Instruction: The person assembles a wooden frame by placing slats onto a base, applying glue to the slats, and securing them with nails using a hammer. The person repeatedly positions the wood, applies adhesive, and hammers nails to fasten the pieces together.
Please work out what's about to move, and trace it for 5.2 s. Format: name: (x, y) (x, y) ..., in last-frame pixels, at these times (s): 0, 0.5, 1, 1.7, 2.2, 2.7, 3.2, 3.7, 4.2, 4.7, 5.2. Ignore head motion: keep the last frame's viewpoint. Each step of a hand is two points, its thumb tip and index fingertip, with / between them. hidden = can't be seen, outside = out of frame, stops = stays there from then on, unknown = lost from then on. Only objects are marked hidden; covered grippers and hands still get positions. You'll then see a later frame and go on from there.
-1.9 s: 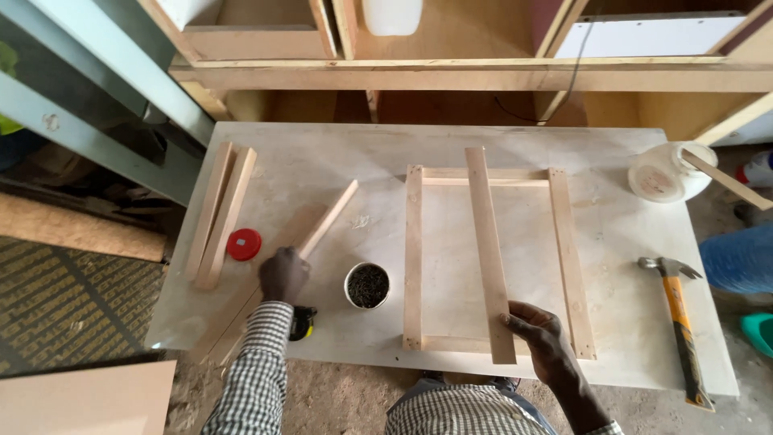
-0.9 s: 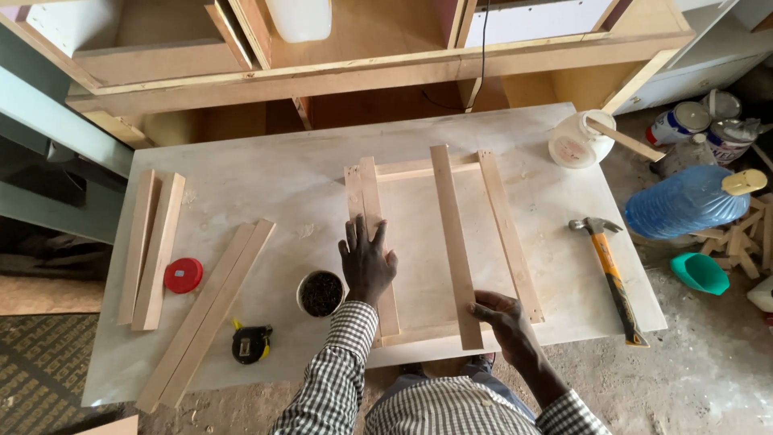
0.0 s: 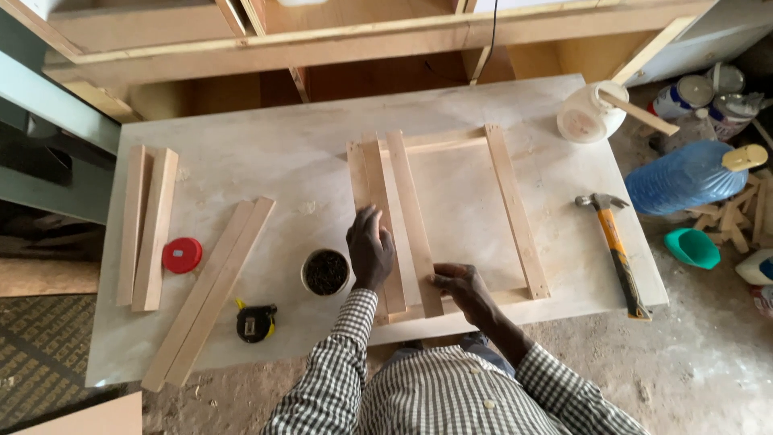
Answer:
left hand: (381, 230)/(382, 212) (378, 231)/(379, 214) (377, 232)/(380, 215) (379, 232)/(380, 214) (382, 231)/(380, 213) (381, 232)/(378, 213) (380, 216)/(379, 201) (378, 145)/(382, 139) stops
right hand: (423, 277)/(422, 269) (409, 279)/(409, 272) (412, 279)/(412, 272) (410, 280)/(410, 273) (413, 284)/(414, 277) (413, 282)/(416, 275) (412, 282)/(415, 275) (429, 301)/(426, 286) (428, 326)/(427, 292) stops

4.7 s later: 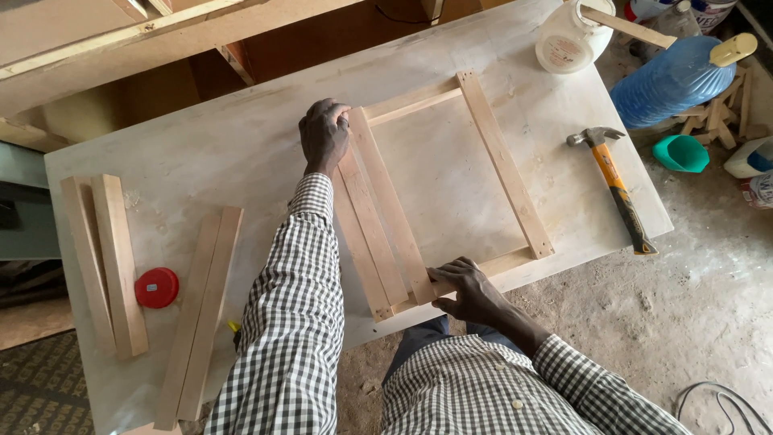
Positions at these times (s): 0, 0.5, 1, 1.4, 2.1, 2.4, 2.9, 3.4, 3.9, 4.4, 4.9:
claw hammer with orange and black handle: (615, 181) (615, 181) (615, 181) (615, 181) (615, 181) (618, 188) (625, 215) (662, 353) (523, 366) (493, 358) (494, 357)
left hand: (344, 115)/(350, 108) (344, 115)/(350, 109) (345, 116)/(349, 109) (345, 116)/(349, 110) (299, 265)/(305, 269) (311, 281)/(319, 272) (320, 282)/(328, 275) (340, 300)/(312, 283) (426, 303)/(431, 304) (435, 295)/(429, 295) (432, 296)/(431, 296)
right hand: (434, 306)/(427, 272) (435, 305)/(427, 272) (435, 303)/(426, 271) (434, 304)/(425, 271) (616, 244)/(639, 227) (619, 237)/(637, 227) (624, 264)/(621, 257) (636, 374)/(631, 365) (520, 398)/(509, 382) (488, 393)/(486, 356) (495, 392)/(495, 348)

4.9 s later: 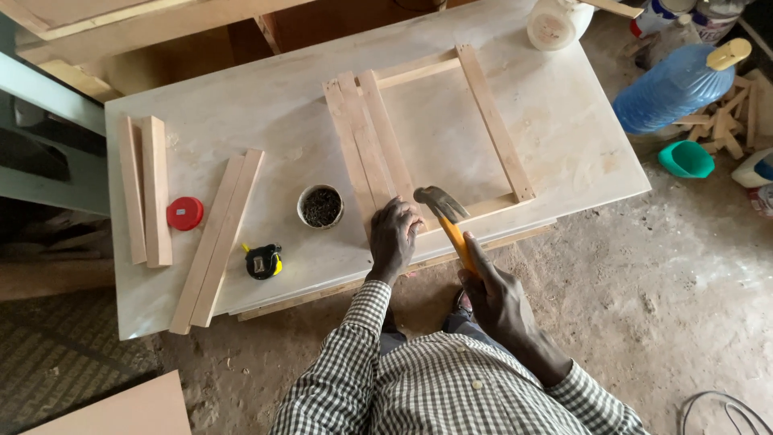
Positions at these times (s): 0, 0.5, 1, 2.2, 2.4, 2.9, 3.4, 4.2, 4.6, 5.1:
claw hammer with orange and black handle: (467, 256) (473, 256) (463, 262) (482, 279) (481, 280) (481, 292) (484, 293) (467, 218) stops
left hand: (421, 223)/(420, 223) (422, 225)/(419, 225) (421, 225)/(416, 226) (417, 236)/(402, 222) (417, 237)/(403, 222) (418, 237)/(404, 221) (422, 184)/(396, 157) (412, 190)/(391, 161) (413, 182)/(389, 160) (411, 180)/(389, 158)
right hand: (465, 277)/(466, 238) (468, 277)/(473, 238) (462, 284)/(460, 250) (475, 294)/(478, 264) (475, 295)/(478, 264) (479, 307)/(476, 275) (485, 299)/(492, 293) (455, 190)/(463, 184) (410, 204)/(411, 206) (413, 200)/(413, 206)

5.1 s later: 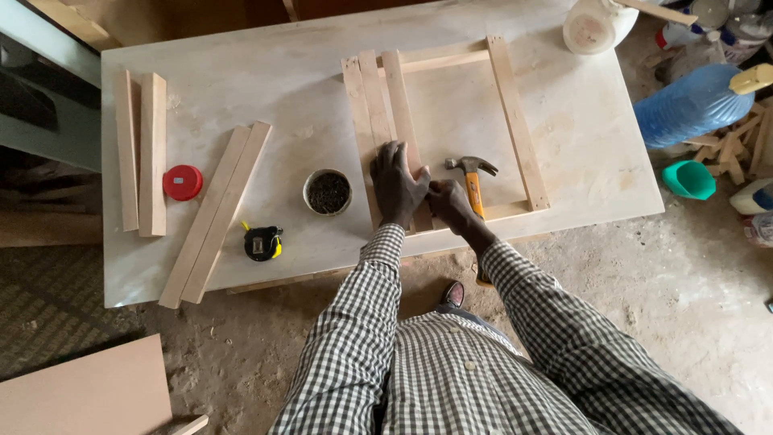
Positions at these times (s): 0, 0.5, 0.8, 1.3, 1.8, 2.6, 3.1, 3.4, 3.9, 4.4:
left hand: (426, 171)/(405, 144) (428, 174)/(407, 145) (427, 173)/(406, 146) (412, 221)/(404, 186) (435, 263)/(419, 231) (444, 263)/(415, 219) (441, 262)/(423, 235) (433, 264)/(422, 248) (436, 266)/(421, 246) (435, 243)/(422, 225)

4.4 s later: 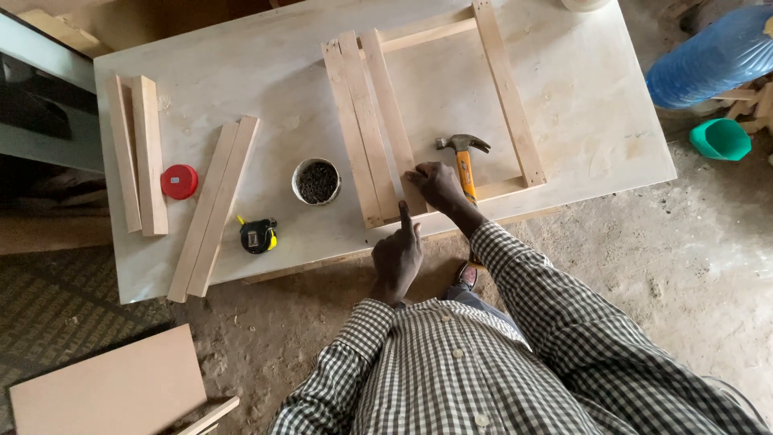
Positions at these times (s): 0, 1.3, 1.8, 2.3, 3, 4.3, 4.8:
left hand: (420, 228)/(406, 210) (433, 241)/(407, 222) (432, 250)/(408, 238) (434, 249)/(408, 240) (414, 224)/(407, 209) stops

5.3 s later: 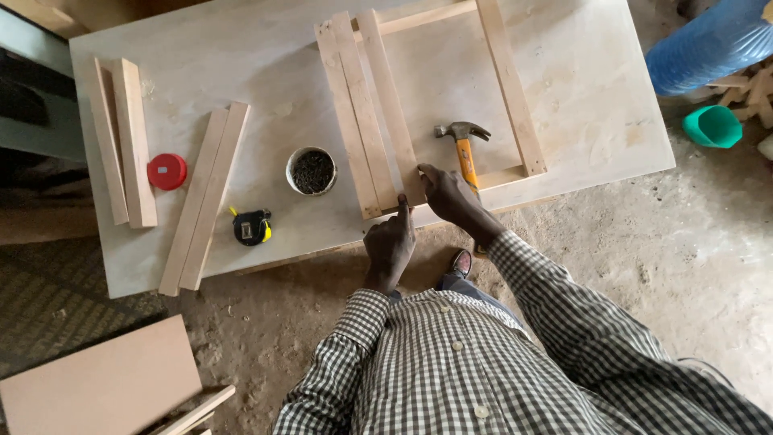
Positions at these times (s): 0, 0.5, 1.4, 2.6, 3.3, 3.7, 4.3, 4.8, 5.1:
claw hammer with orange and black handle: (470, 179) (470, 179) (470, 179) (470, 179) (465, 224) (458, 255) (457, 242) (505, 233) (516, 222)
left hand: (411, 211)/(401, 197) (413, 219)/(403, 198) (412, 226)/(401, 199) (403, 179)/(405, 167) (402, 183)/(405, 168) (403, 183)/(405, 168) (402, 182)/(404, 168) (391, 180)/(387, 164) (307, 174)/(307, 167)
right hand: (420, 178)/(417, 171) (429, 197)/(428, 195) (429, 199)/(428, 201) (422, 197)/(427, 200) (464, 260)/(469, 238) (474, 273)/(483, 232) (467, 254)/(465, 217) (503, 252)/(498, 216) (511, 242)/(512, 208)

